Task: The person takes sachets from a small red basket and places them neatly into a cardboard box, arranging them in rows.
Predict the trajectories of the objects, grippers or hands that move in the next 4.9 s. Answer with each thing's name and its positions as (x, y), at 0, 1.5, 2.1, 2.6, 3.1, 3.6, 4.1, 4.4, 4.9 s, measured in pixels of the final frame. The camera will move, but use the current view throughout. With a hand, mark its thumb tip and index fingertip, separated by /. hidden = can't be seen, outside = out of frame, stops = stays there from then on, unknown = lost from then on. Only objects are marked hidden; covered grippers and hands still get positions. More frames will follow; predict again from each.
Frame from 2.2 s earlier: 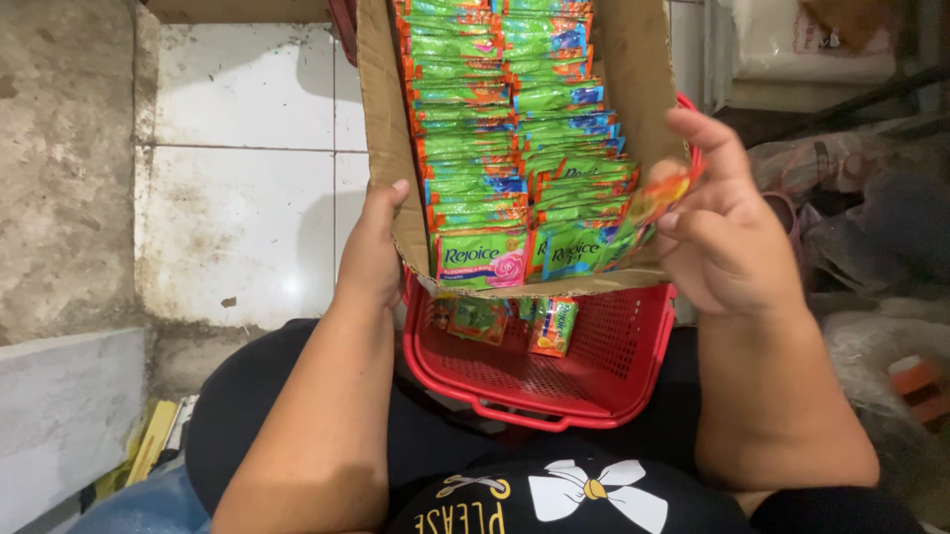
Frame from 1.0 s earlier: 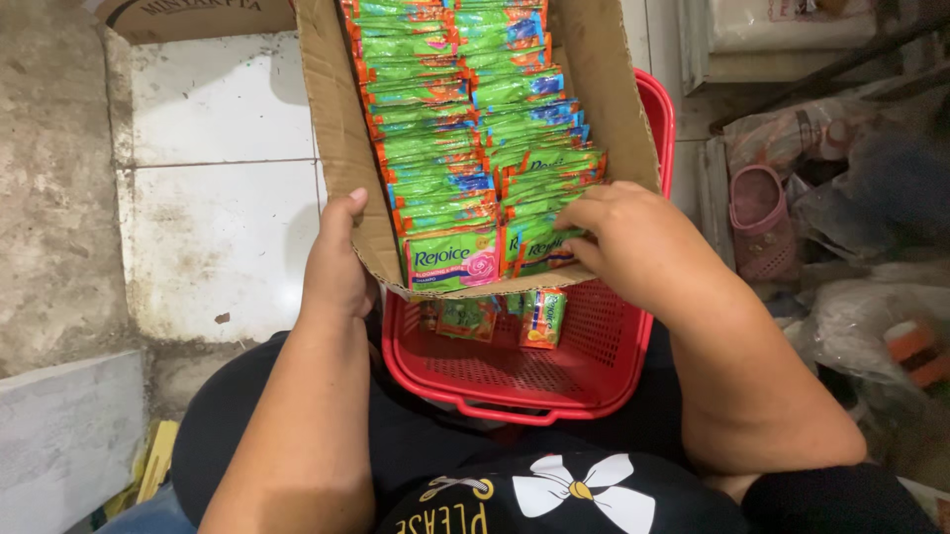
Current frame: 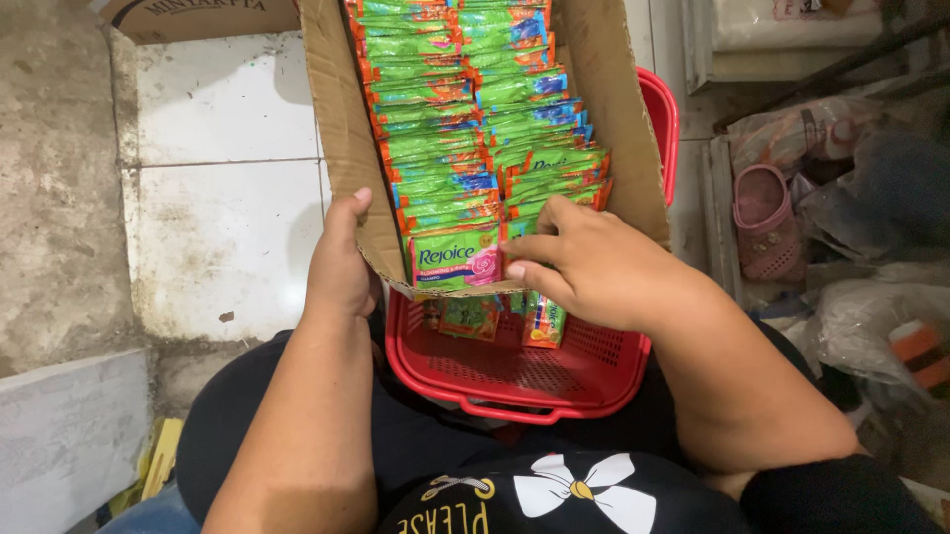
cardboard box of sachets: (484, 142) (481, 138) (485, 142) (497, 185) (476, 187) (480, 161) (481, 140) (480, 156) (478, 170)
green and orange Rejoice sachet: (537, 249) (542, 249) (537, 248) (543, 242) (524, 239) (535, 237) (533, 232) (530, 231) (533, 239)
green and orange Rejoice sachet: (545, 320) (545, 320) (545, 320) (545, 320) (528, 280) (531, 274) (512, 282) (507, 313) (516, 324)
left hand: (360, 195)/(382, 180) (359, 194)/(386, 178) (356, 189)/(381, 173) (354, 185)/(387, 164) (317, 176)/(361, 155) (333, 168)/(378, 148) (339, 163)/(378, 142) (337, 165)/(376, 144) (327, 171)/(366, 149)
right hand: (516, 275)/(506, 252) (539, 267)/(558, 265) (526, 260)/(532, 262) (533, 375)/(527, 376) (523, 334)/(521, 325) (517, 320)/(523, 320) (504, 324)/(502, 314) (538, 337)/(531, 311) (543, 342)/(538, 326)

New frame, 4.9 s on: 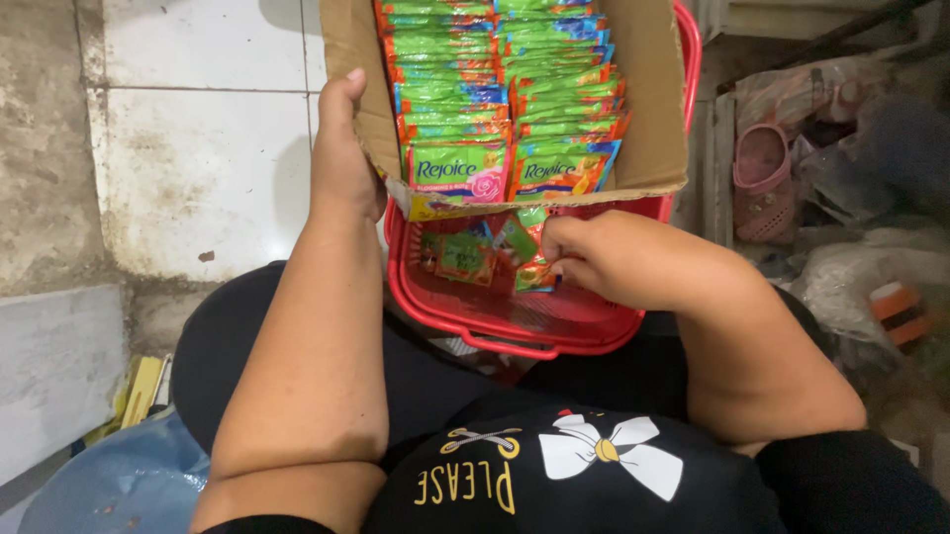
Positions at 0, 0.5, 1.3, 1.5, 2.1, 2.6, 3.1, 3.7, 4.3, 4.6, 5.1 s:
cardboard box of sachets: (508, 92) (502, 80) (507, 69) (507, 70) (503, 76) (503, 78) (514, 100) (519, 92) (514, 64) (519, 58) (524, 51)
green and orange Rejoice sachet: (534, 258) (585, 210) (555, 168) (567, 173) (563, 176) (549, 173) (559, 176) (542, 180) (548, 174) hidden hidden
green and orange 3-in-1 sachet: (465, 258) (465, 258) (465, 258) (465, 258) (465, 258) (465, 258) (465, 258) (455, 259) (492, 292) (472, 159) (442, 160)
left hand: (350, 74)/(388, 62) (352, 86)/(387, 70) (361, 92)/(392, 78) (358, 93)/(387, 79) (352, 92)/(384, 75) (351, 92)/(383, 75) (352, 85)/(389, 69) (367, 88)/(382, 51) (373, 82)/(383, 45) (378, 82)/(387, 44) (384, 82)/(393, 47)
right hand: (563, 276)/(557, 260) (636, 227)/(608, 172) (582, 170)/(576, 125) (601, 163)/(602, 135) (583, 180)/(584, 181) (564, 195)/(557, 178) (540, 305)/(529, 303) (476, 273)/(454, 239) (541, 279)/(520, 259) (495, 169)/(485, 148) (468, 178)/(461, 143)

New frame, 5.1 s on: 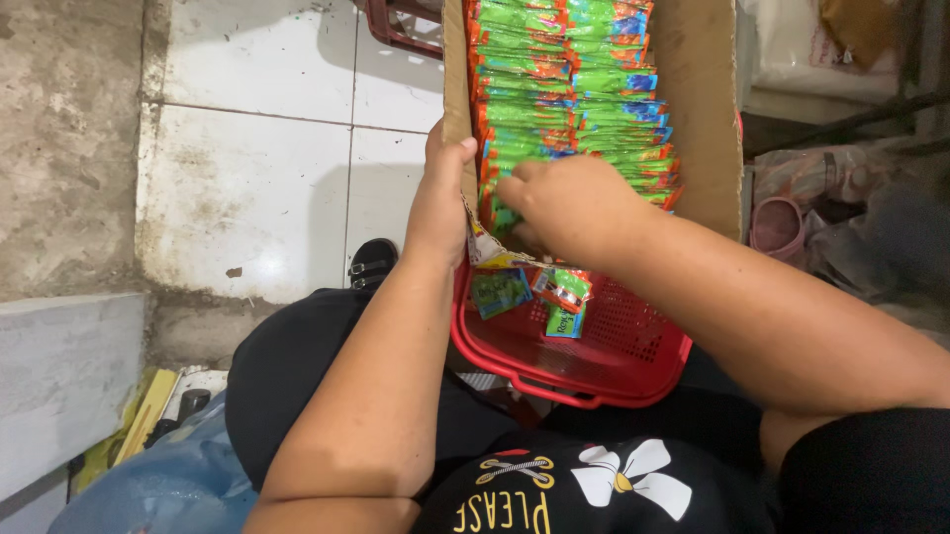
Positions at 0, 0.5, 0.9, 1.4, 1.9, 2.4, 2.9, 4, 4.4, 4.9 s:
cardboard box of sachets: (594, 126) (590, 141) (589, 166) (584, 160) (586, 143) (588, 124) (599, 115) (593, 174) (599, 160) (585, 158)
green and orange 3-in-1 sachet: (508, 217) (520, 239) (517, 243) (513, 243) (513, 231) (515, 235) hidden hidden hidden hidden
green and orange 3-in-1 sachet: (566, 288) (566, 288) (566, 288) (542, 287) (559, 334) (588, 215) (515, 215) (526, 242) stops
green and orange Rejoice sachet: hidden hidden hidden hidden (568, 293) (568, 293) (568, 293) (555, 282) (562, 282) (660, 195)
left hand: (462, 143)/(468, 109) (461, 143)/(467, 109) (456, 149)/(464, 110) (458, 145)/(466, 109) (456, 140)/(462, 105) (464, 140)/(470, 106) (472, 144)/(474, 108) (462, 151)/(466, 113) (470, 151)/(471, 115) (455, 148)/(476, 136)
right hand: (528, 235)/(525, 202) (529, 225)/(525, 196) (576, 350)/(569, 347) (547, 303)/(545, 283) (571, 331)/(563, 313) (606, 214)/(611, 192) (534, 234)/(533, 211) (544, 299)/(547, 298) (538, 307)/(549, 303) (706, 204)/(704, 186)

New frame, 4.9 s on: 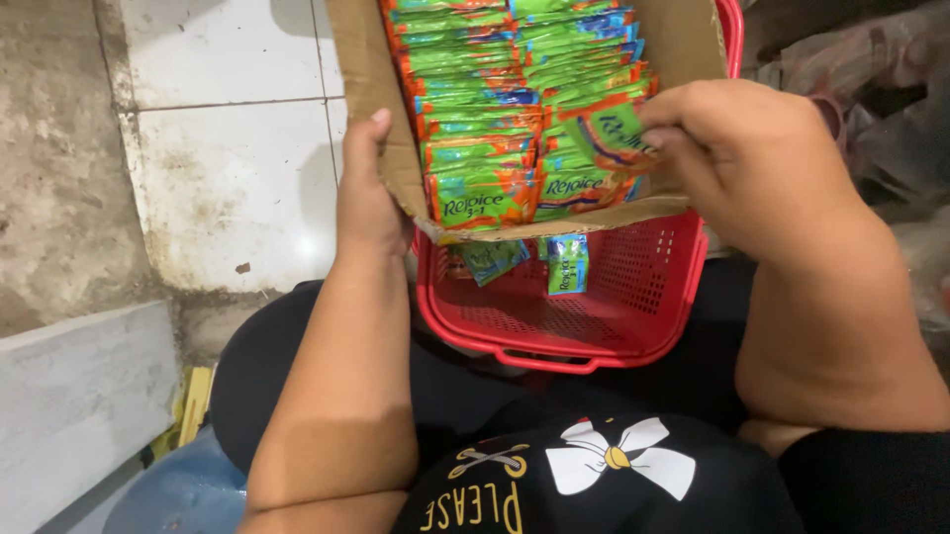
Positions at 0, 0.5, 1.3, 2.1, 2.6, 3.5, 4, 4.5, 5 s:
cardboard box of sachets: (531, 101) (533, 103) (526, 98) (540, 128) (527, 119) (528, 85) (537, 86) (539, 92) (538, 118)
green and orange Rejoice sachet: (612, 133) (601, 192) (585, 193) (590, 196) (585, 191) hidden hidden hidden (590, 191)
green and blue Rejoice sachet: (566, 273) (566, 273) (566, 273) (562, 283) (571, 284) (558, 180) (496, 204) (495, 200) (507, 198)
left hand: (376, 116)/(409, 97) (375, 120)/(409, 102) (372, 126)/(404, 104) (381, 122)/(389, 72) (375, 121)/(385, 75) (391, 114)/(391, 69) (396, 121)/(393, 76) (398, 122)/(395, 78) (389, 117)/(392, 71)
right hand: (655, 139)/(650, 117) (639, 180)/(621, 165) (599, 188)/(606, 159) (549, 284)/(527, 271) (530, 277)/(530, 257) (547, 164)/(546, 147) (501, 213)/(489, 198) (495, 205)/(484, 172) (548, 322)/(540, 318)

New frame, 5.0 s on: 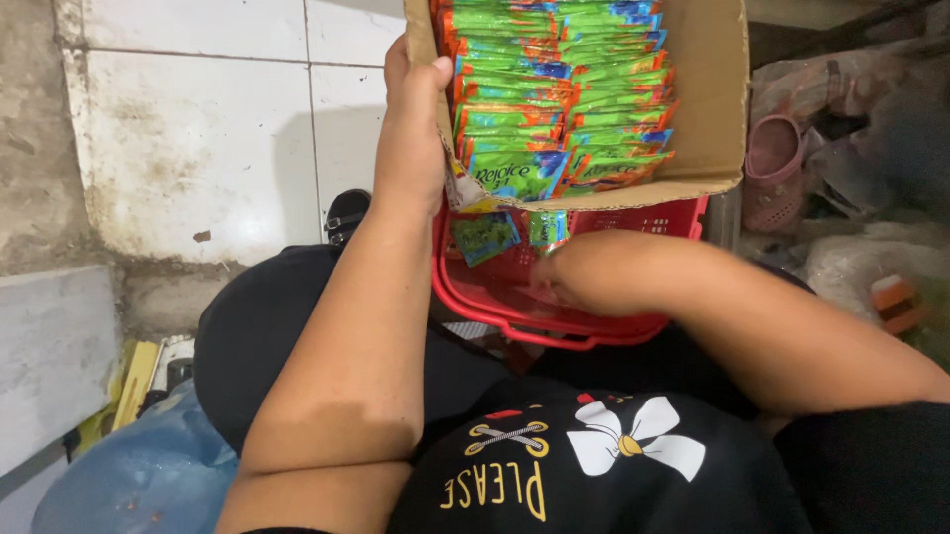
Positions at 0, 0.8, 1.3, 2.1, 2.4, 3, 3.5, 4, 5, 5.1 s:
cardboard box of sachets: (582, 89) (589, 80) (580, 72) (584, 74) (588, 86) (588, 77) (572, 73) (577, 78) (583, 75) (584, 69)
green and blue Rejoice sachet: (515, 177) (520, 173) (495, 181) hidden hidden hidden hidden hidden hidden hidden
green and blue Rejoice sachet: (485, 236) (502, 265) (566, 157) (485, 163) (517, 179) (519, 178) (510, 174) (516, 175) (498, 175) (496, 175)
green and orange Rejoice sachet: hidden (457, 235) (457, 235) (457, 235) (457, 235) (474, 242) (470, 240) (471, 240) (555, 179) (572, 168)
right hand: (558, 297)/(547, 294) (521, 289)/(517, 268) (603, 119)/(605, 94) (513, 199)/(498, 173) (503, 300)/(494, 289) (444, 235)/(436, 216) (453, 205)/(454, 184) (465, 249)/(472, 206) (632, 186)/(622, 179) (625, 158)/(617, 150)

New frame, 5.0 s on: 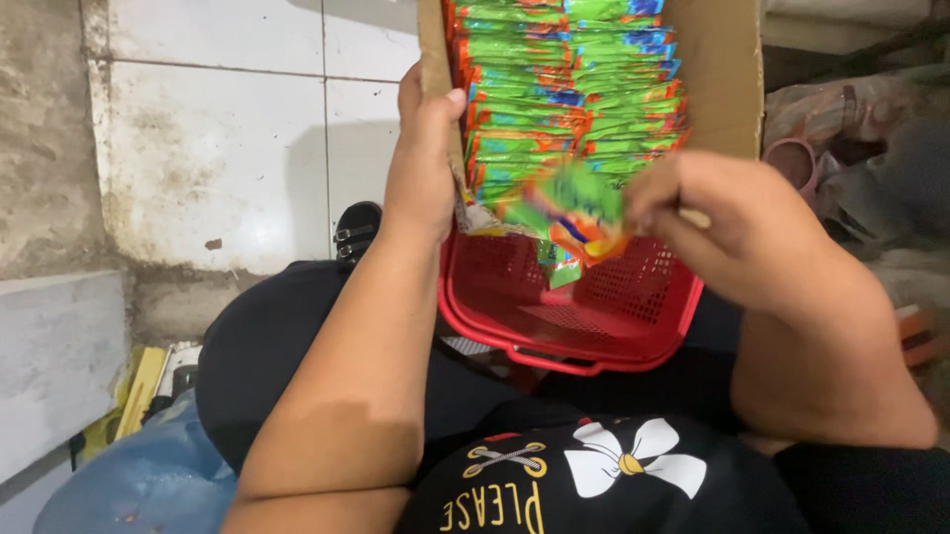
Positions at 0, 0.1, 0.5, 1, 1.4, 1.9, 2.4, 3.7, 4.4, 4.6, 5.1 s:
green and blue Rejoice sachet: (509, 199) (507, 199) (514, 204) (503, 204) (521, 199) (521, 200) (520, 200) (541, 204) stops
green and orange Rejoice sachet: (567, 212) (588, 197) (577, 145) (576, 159) (559, 207) (564, 198) (563, 202) (640, 197) (646, 197) (624, 191) hidden
green and blue Rejoice sachet: (552, 254) (552, 254) (552, 254) (552, 254) (552, 254) (552, 254) (552, 254) hidden (609, 301) (659, 208) (630, 202)
right hand: (643, 217)/(633, 210) (637, 188)/(629, 179) (622, 164)/(612, 154) (624, 202)/(597, 196) (614, 235)/(574, 236) (605, 205)/(579, 189) (589, 247)/(565, 224) (555, 244)/(549, 235) (630, 281)/(613, 263) (701, 197)/(701, 175) (667, 211)/(667, 194)

